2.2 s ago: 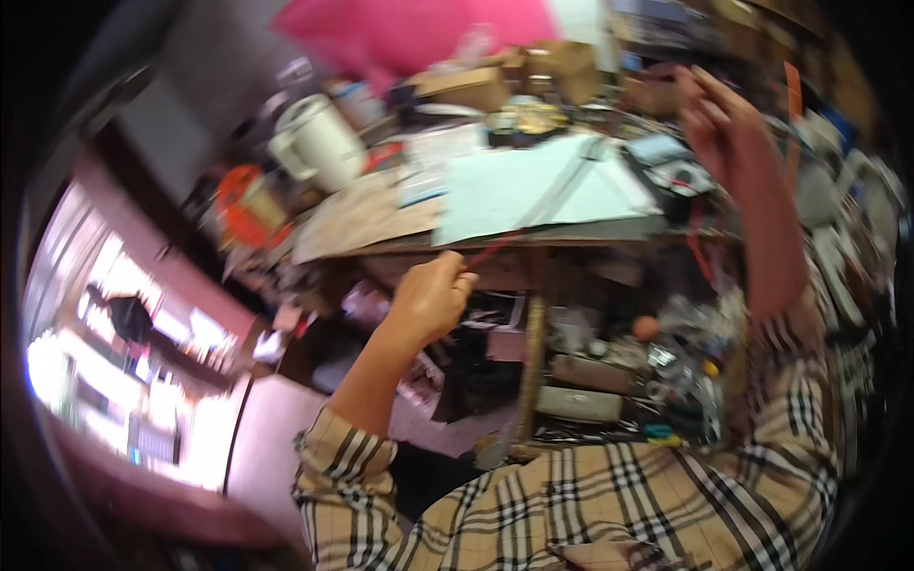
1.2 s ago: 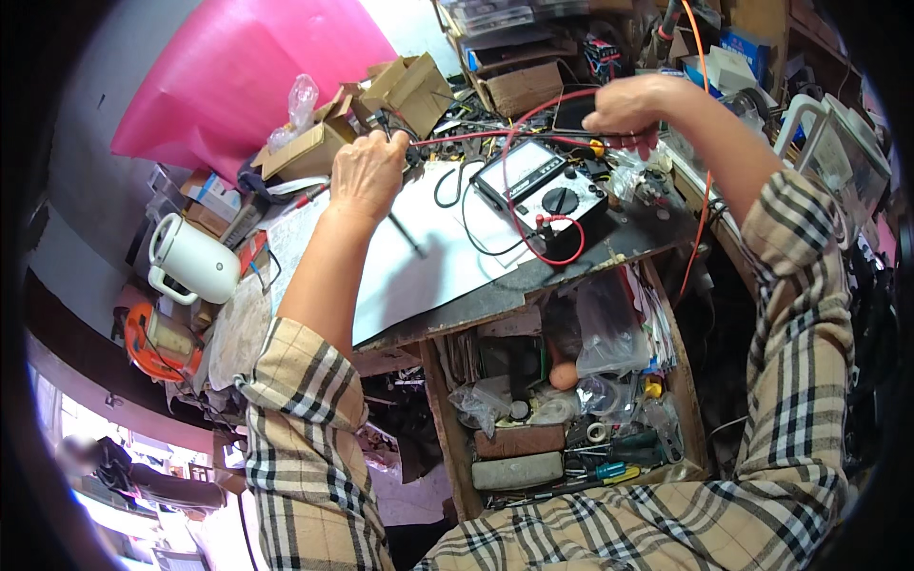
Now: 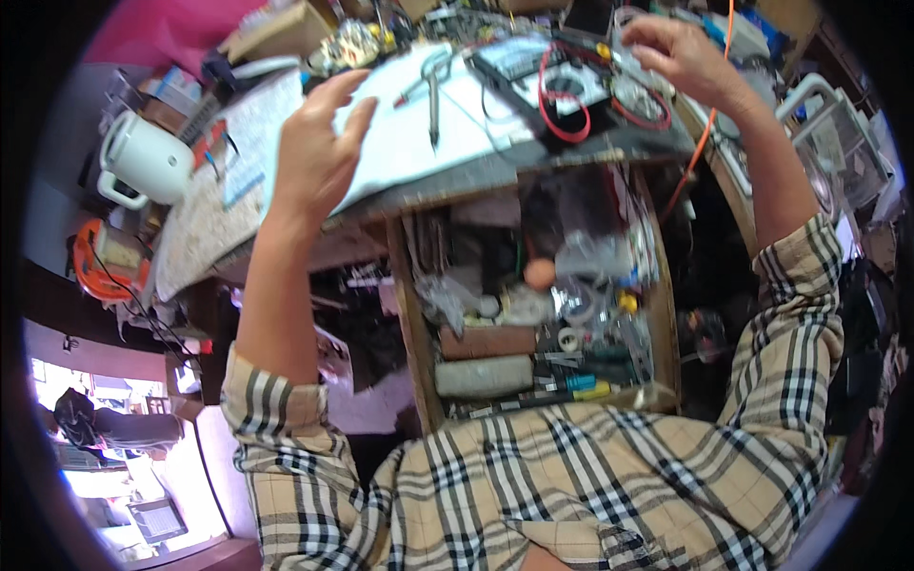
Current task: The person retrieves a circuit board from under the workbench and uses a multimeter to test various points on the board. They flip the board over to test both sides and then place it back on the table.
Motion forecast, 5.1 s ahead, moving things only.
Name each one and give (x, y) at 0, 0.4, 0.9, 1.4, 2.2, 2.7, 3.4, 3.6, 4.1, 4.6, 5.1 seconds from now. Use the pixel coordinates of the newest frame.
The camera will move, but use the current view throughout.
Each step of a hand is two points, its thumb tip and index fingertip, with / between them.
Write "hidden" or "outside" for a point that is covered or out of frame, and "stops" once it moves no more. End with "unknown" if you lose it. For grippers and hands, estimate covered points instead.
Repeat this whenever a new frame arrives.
wooden tool drawer: (540, 307) (540, 307) (538, 298) (533, 304) (520, 259) (499, 244) stops
brown cardboard box lid: hidden hidden hidden hidden (473, 300) (473, 300) (473, 300) (471, 300) (493, 272) (520, 254) (555, 262)
left hand: (376, 100)/(367, 78) (434, 378)/(425, 354) (458, 412)/(464, 400) (465, 414)/(454, 411) (466, 280)/(421, 240) (456, 309)/(438, 289) (431, 404)/(423, 391) (420, 401)/(408, 390) (424, 409)/(416, 399) stops
right hand: (636, 53)/(633, 45) (623, 325)/(612, 306) (599, 411)/(589, 381) (606, 398)/(602, 391) (607, 266)/(611, 212) (557, 262)/(568, 255) (544, 240)/(546, 235) (552, 266)/(553, 260) (548, 283)/(555, 271) (572, 252)/(576, 241) (579, 235)/(577, 222)

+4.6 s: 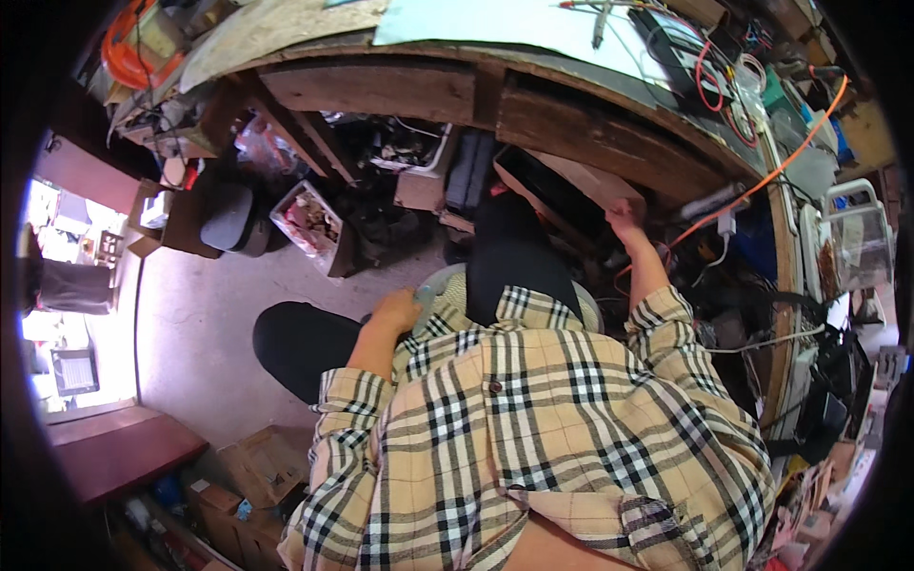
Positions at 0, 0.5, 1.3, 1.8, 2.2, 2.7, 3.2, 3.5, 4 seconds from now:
brown cardboard box lid: (586, 180) (632, 192) (528, 188) stops
gray bracket assembly with wires: hidden hidden hidden (368, 144) (368, 144) (377, 131) (376, 133) (353, 171) (362, 225)
left hand: (421, 306)/(413, 294) (420, 303)/(411, 291) (426, 290)/(414, 279) (413, 236)/(401, 234) (403, 224)/(391, 222) (408, 223)/(393, 219) (407, 225)/(394, 223) (405, 224)/(392, 220) (394, 229)/(382, 228)
right hand: (606, 210)/(611, 203) (623, 196)/(625, 184) (586, 216)/(582, 209) (498, 185)/(494, 180) (495, 112)/(504, 105) (472, 112)/(480, 97) (497, 85)/(506, 78) (499, 128)/(502, 122) (495, 223)/(481, 208)

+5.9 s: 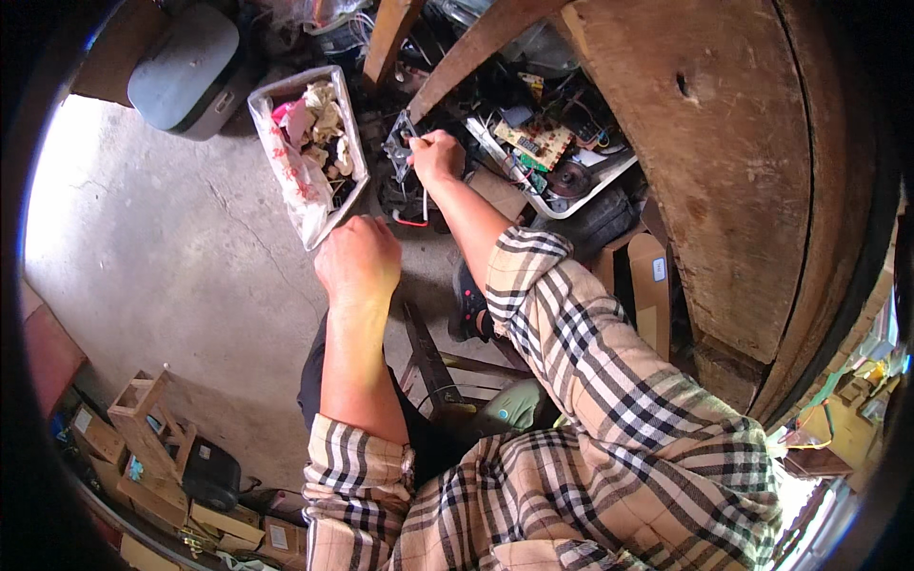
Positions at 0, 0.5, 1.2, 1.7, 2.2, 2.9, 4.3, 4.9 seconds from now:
gray bracket assembly with wires: (403, 143) (397, 149) (399, 179) (419, 188) stops
black plastic handle: (571, 114) (571, 114) (571, 114) (571, 114) (543, 119) (447, 189) hidden hidden
left hand: (380, 220)/(368, 238) (392, 227)/(379, 246) (392, 224)/(378, 243) (401, 223)/(386, 242) (398, 223)/(383, 241) (400, 225)/(384, 243) (408, 230)/(393, 249) (408, 226)/(391, 245)
right hand: (410, 138)/(415, 147) (416, 140)/(415, 146) (403, 151)/(401, 150) (529, 128)/(541, 129) (527, 114)/(545, 110) (463, 201)/(484, 198) (523, 120)/(550, 104) (541, 162)/(571, 137)

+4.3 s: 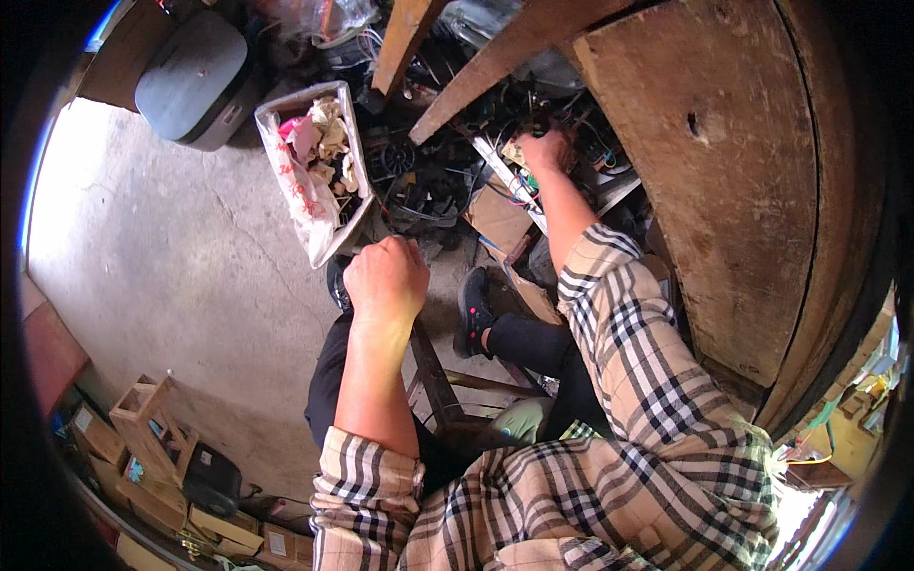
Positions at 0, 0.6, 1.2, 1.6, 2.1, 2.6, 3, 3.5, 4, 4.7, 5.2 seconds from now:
green-backed circuit board with red and blue wires: (526, 150) (538, 149) (542, 148) (537, 153) (546, 166) (600, 357) (802, 428) (875, 352) (863, 262) (877, 264) (862, 263)
cream circuit board with digital display: hidden hidden hidden hidden (541, 147) (526, 287) (677, 358) (860, 284) (839, 200) (825, 194) (793, 172)
left hand: (412, 244)/(397, 262) (412, 239)/(395, 259) (412, 239)/(397, 257) (412, 240)/(396, 256) (401, 232)/(381, 245) (425, 250)/(423, 262) (560, 368)/(555, 315) (768, 169)/(757, 173) (737, 90)/(731, 100) (718, 64)/(705, 80) (691, 47)/(666, 43)
right hand: (524, 135)/(551, 118) (544, 176)/(572, 151) (543, 161)/(553, 150) (557, 159)/(559, 155) (567, 164)/(564, 165) (560, 298)/(544, 280) (646, 359)/(626, 332) (782, 219)/(767, 197) (753, 163)/(735, 171) (776, 171)/(764, 164) (763, 164)/(752, 155)

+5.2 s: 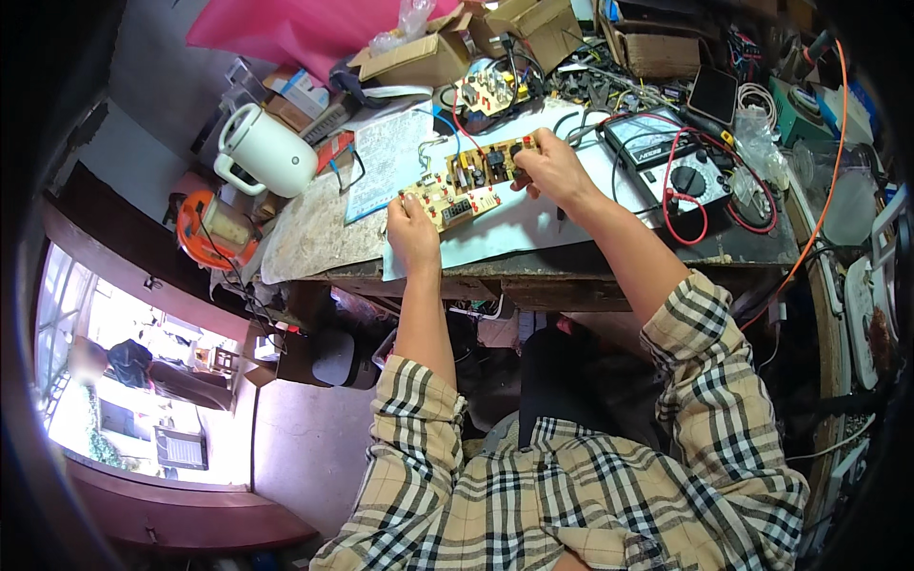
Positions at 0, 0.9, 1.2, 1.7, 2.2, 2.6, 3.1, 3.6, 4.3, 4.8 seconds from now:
red and black multimeter probes: (578, 146) (578, 146) (578, 146) (578, 146) (556, 153) (556, 156) (522, 104) (525, 129) (529, 136) (520, 149)
green-backed circuit board with red and blue wires: (488, 166) (481, 195) (483, 213) (486, 225) (498, 222) (499, 222) (515, 236) (513, 243) stops
left hand: (409, 196)/(412, 203) (422, 188)/(420, 174) (415, 170)/(432, 166) (423, 172)/(440, 177) (444, 169)/(460, 177) (449, 170)/(465, 179) (461, 171)/(476, 176) (463, 167)/(484, 171) (459, 172)/(477, 175) (452, 174)/(463, 180)
right hand: (520, 155)/(522, 154) (513, 177)/(513, 171) (509, 196)/(510, 186) (532, 158)/(532, 145) (567, 161)/(578, 165) (556, 126)/(560, 134) (525, 104)/(535, 113) (516, 140)/(523, 145) (527, 120)/(522, 132) (516, 134)/(499, 137)

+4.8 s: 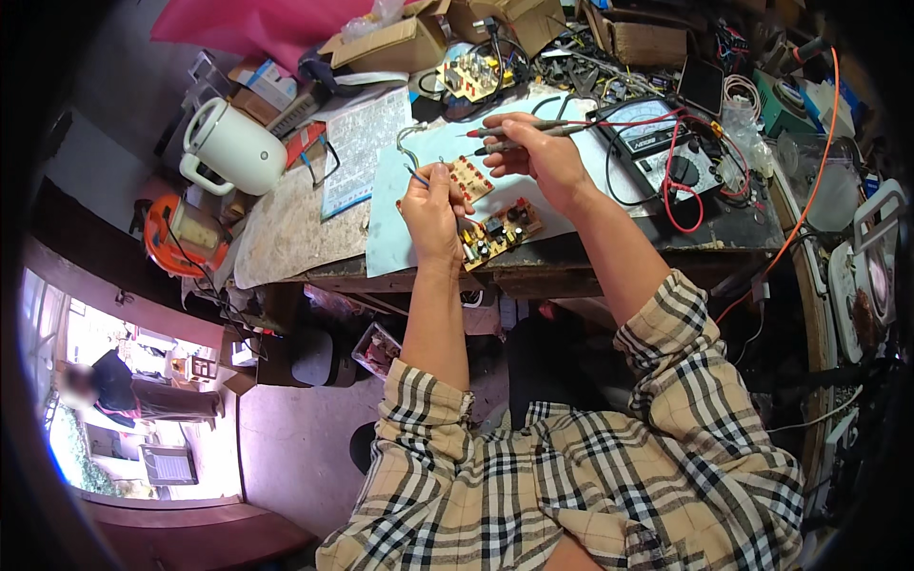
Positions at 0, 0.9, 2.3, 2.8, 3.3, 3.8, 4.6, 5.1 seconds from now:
red and black multimeter probes: (517, 137) (513, 137) (520, 152) (535, 154) (503, 149) (511, 144) (550, 123) (544, 130)
green-backed circuit board with red and blue wires: (498, 234) (497, 237) (496, 244) (490, 247) (494, 241) (497, 240) (519, 231) (411, 216)
left hand: (437, 163)/(448, 168) (447, 160)/(458, 156) (447, 161)/(461, 164) (443, 160)/(456, 172) (430, 159)/(446, 163) (450, 156)/(459, 159) (527, 250)/(506, 205) (388, 208)/(413, 183)
right hand: (507, 121)/(487, 123) (496, 126)/(480, 141) (464, 158)/(461, 159) (462, 158)/(458, 160) (493, 127)/(488, 166) (512, 115)/(501, 129) (524, 108)/(520, 127) (517, 117)/(526, 143)

